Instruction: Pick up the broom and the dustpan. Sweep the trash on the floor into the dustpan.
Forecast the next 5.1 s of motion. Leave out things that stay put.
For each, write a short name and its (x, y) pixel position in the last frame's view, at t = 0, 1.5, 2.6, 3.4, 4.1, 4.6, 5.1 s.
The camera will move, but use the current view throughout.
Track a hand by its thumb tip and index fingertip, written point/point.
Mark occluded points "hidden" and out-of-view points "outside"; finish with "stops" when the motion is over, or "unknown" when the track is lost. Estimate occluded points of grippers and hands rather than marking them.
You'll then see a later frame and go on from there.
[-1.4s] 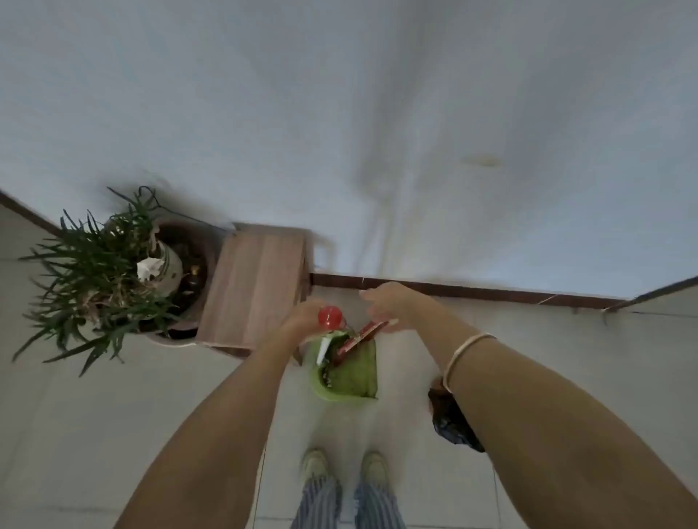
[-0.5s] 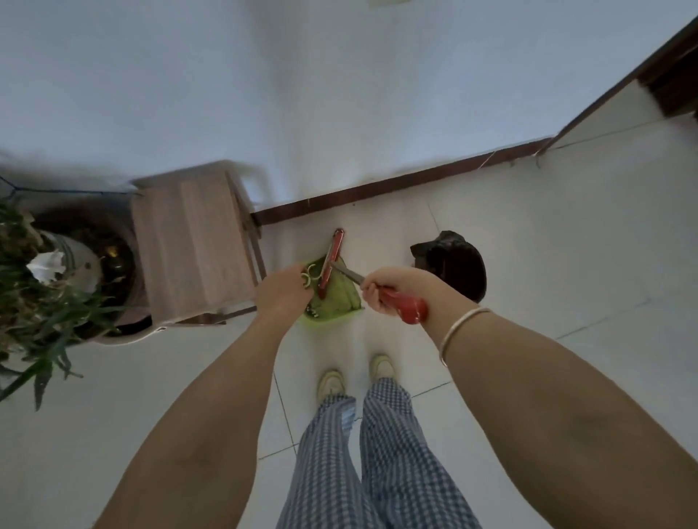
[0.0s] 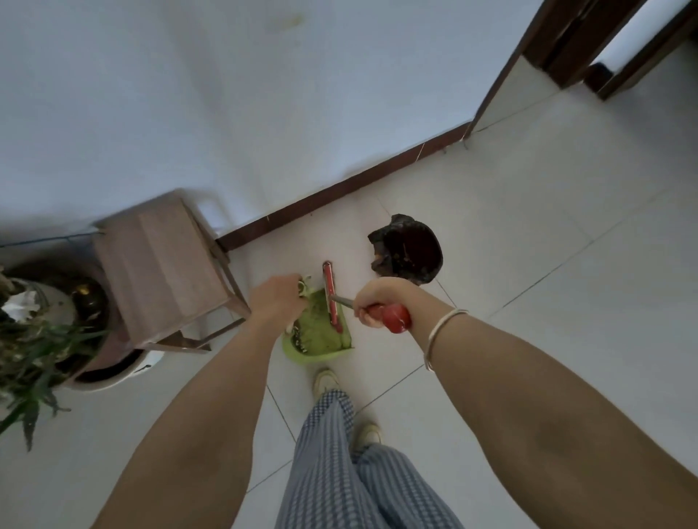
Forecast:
red broom with metal handle: (345, 302) outside outside outside outside outside outside
green long-handled dustpan: (315, 329) (558, 518) (660, 477) (636, 496) outside outside outside
left hand: (300, 295)/(298, 290) (590, 472)/(579, 459) (662, 443)/(643, 431) (648, 462)/(626, 442) outside/(690, 513) outside outside
right hand: (356, 311)/(361, 306) outside outside outside outside outside outside

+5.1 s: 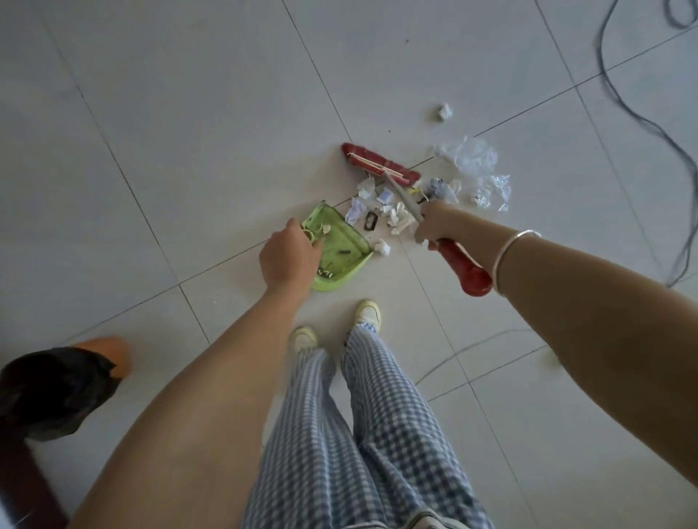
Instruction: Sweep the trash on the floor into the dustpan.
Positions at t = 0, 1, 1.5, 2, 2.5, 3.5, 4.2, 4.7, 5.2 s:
red broom with metal handle: (406, 200) (383, 290) (341, 323) (346, 318) (339, 332) (306, 311) (309, 295) (294, 305) (265, 364)
green long-handled dustpan: (336, 250) (290, 307) (289, 307) (283, 315) (281, 308) (229, 306) (218, 328) (218, 361) (216, 388)
crumpled white paper scraps: (380, 209) (334, 259) (334, 261) (328, 259) (330, 261) (281, 263) (280, 269) (269, 302) (272, 302)
left hand: (316, 237)/(297, 233) (266, 280)/(263, 269) (267, 289)/(264, 272) (266, 288)/(263, 274) (264, 287)/(257, 273) (196, 293)/(183, 279) (168, 325)/(162, 311) (179, 378)/(165, 368) (165, 405)/(155, 397)
right hand: (420, 237)/(423, 232) (403, 320)/(403, 328) (358, 347)/(355, 361) (366, 343)/(365, 340) (355, 360)/(350, 368) (322, 339)/(324, 336) (342, 324)/(345, 324) (328, 321)/(325, 325) (302, 373)/(304, 372)

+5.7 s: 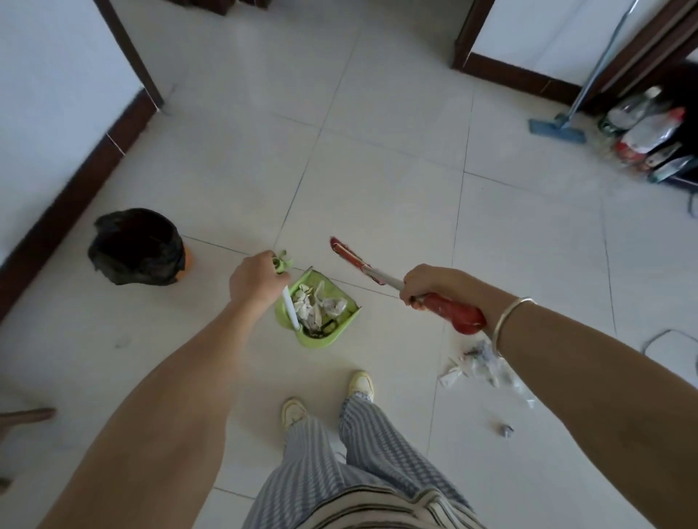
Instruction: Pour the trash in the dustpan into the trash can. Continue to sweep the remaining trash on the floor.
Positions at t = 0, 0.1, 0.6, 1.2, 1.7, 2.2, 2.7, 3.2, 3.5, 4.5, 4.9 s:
red broom with metal handle: (387, 279) (371, 274) (235, 241) (101, 182) (76, 135) (84, 125) (84, 119) (94, 120) (110, 126) (125, 165) (210, 230)
green long-handled dustpan: (318, 310) (305, 305) (192, 281) outside outside (4, 177) outside outside outside (13, 236) (130, 295)
crumpled white paper scraps: (315, 308) (302, 303) (184, 283) outside outside (3, 176) outside outside hidden hidden hidden
left hand: (280, 273)/(274, 271) (265, 268)/(258, 266) (105, 237)/(99, 234) outside outside outside outside (56, 120)/(68, 118) (62, 126)/(77, 125) outside (89, 186)/(74, 174)
right hand: (408, 299)/(410, 301) (391, 293)/(394, 294) (272, 257)/(267, 260) (148, 199)/(143, 194) (124, 152)/(122, 146) (128, 141)/(122, 133) (125, 133)/(114, 122) (122, 137)/(113, 125) (142, 142)/(133, 129) (153, 180)/(138, 157) (237, 246)/(223, 231)

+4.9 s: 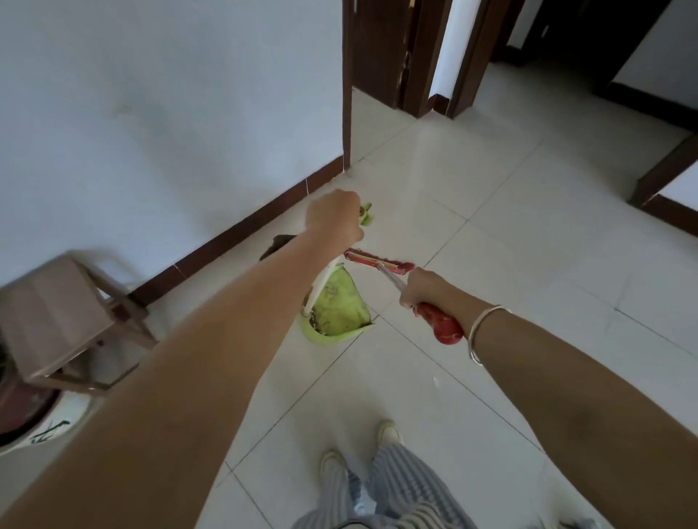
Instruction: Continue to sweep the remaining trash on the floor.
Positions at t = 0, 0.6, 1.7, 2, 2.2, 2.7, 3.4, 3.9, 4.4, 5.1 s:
red broom with metal handle: (395, 280) (473, 353) (430, 369) (413, 378) (382, 370) (389, 343) (351, 398) (362, 368) (331, 415) (304, 372)
green long-handled dustpan: (336, 305) (428, 357) (332, 392) (310, 388) (304, 388) (303, 377) (304, 386) (287, 405) (276, 419) (245, 410)
left hand: (352, 228)/(345, 218) (415, 324)/(407, 319) (307, 366)/(299, 359) (287, 372)/(277, 364) (276, 368)/(268, 363) (281, 360)/(272, 358) (287, 380)/(276, 373) (263, 397)/(251, 394) (252, 404)/(242, 402) (219, 405)/(211, 403)
right hand: (409, 300)/(403, 285) (484, 374)/(477, 365) (439, 389)/(445, 388) (413, 393)/(412, 389) (382, 386)/(381, 383) (402, 364)/(404, 362) (375, 428)/(370, 421) (385, 394)/(381, 390) (359, 436)/(358, 434) (323, 391)/(326, 387)

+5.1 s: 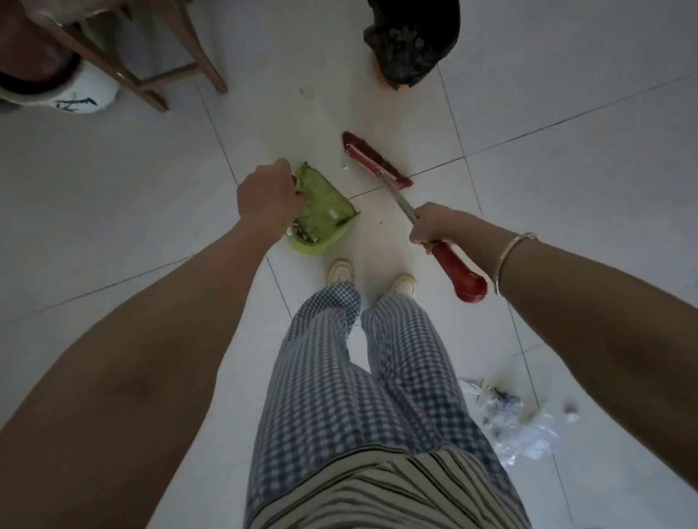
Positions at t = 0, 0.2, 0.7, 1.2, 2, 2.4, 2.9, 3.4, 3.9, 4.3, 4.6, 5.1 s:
red broom with metal handle: (401, 202) (393, 234) (463, 263) (466, 330) (444, 274) (424, 269) (387, 359) (378, 364) (451, 437) outside outside outside
green long-handled dustpan: (321, 213) (324, 221) (341, 244) (340, 311) (323, 312) (324, 292) (313, 310) (276, 350) (381, 377) (502, 471) (549, 520) (578, 522)
left hand: (292, 192)/(282, 183) (299, 188)/(288, 179) (314, 221)/(299, 206) (314, 288)/(307, 275) (305, 279)/(294, 270) (298, 276)/(280, 266) (281, 305)/(268, 294) (225, 333)/(217, 326) (361, 353)/(351, 339) (505, 448)/(505, 429) (558, 499)/(564, 482) (596, 508)/(599, 489)
right hand: (417, 237)/(417, 231) (420, 269)/(413, 256) (489, 296)/(483, 294) (472, 356)/(477, 363) (457, 309)/(453, 301) (432, 305)/(436, 293) (423, 393)/(409, 367) (396, 416)/(395, 382) (448, 489)/(446, 460) outside outside outside

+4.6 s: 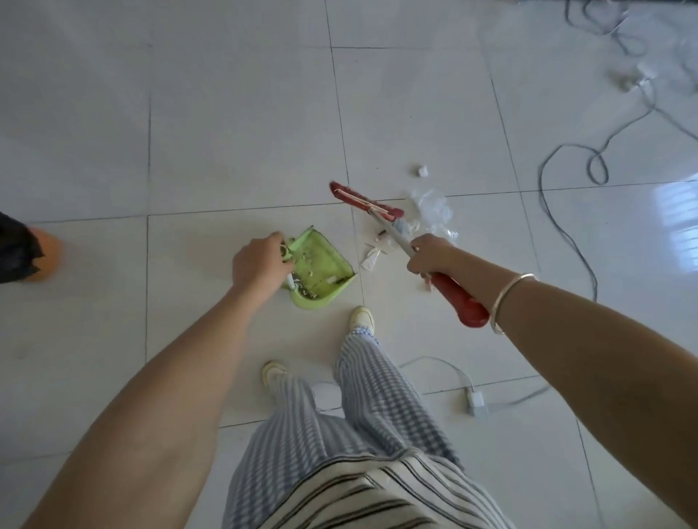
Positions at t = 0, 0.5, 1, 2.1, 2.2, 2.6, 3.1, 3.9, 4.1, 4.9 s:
red broom with metal handle: (397, 237) (430, 208) (385, 248) (442, 251) (432, 247) (441, 248) (465, 227) (447, 230) (432, 248) (404, 246)
green long-handled dustpan: (317, 269) (368, 231) (353, 242) (391, 223) (394, 221) (388, 227) (389, 223) (379, 229) (364, 233) (320, 223)
crumpled grey plastic wad: (391, 236) (388, 241) (340, 281) (365, 260) (363, 260) (354, 261) (353, 260) (353, 259) (343, 265) (319, 255)
left hand: (286, 261)/(282, 248) (352, 215)/(343, 207) (343, 213)/(332, 205) (387, 217)/(382, 205) (395, 221)/(388, 210) (374, 211)/(369, 200) (373, 205)/(367, 195) (354, 208)/(350, 204) (351, 212)/(346, 207) (313, 189)/(303, 186)
right hand: (418, 263)/(414, 261) (443, 233)/(441, 233) (395, 274)/(392, 271) (441, 274)/(436, 276) (432, 273)/(428, 276) (451, 268)/(442, 269) (470, 256)/(468, 255) (453, 251)/(459, 253) (434, 270)/(435, 271) (416, 272)/(411, 274)

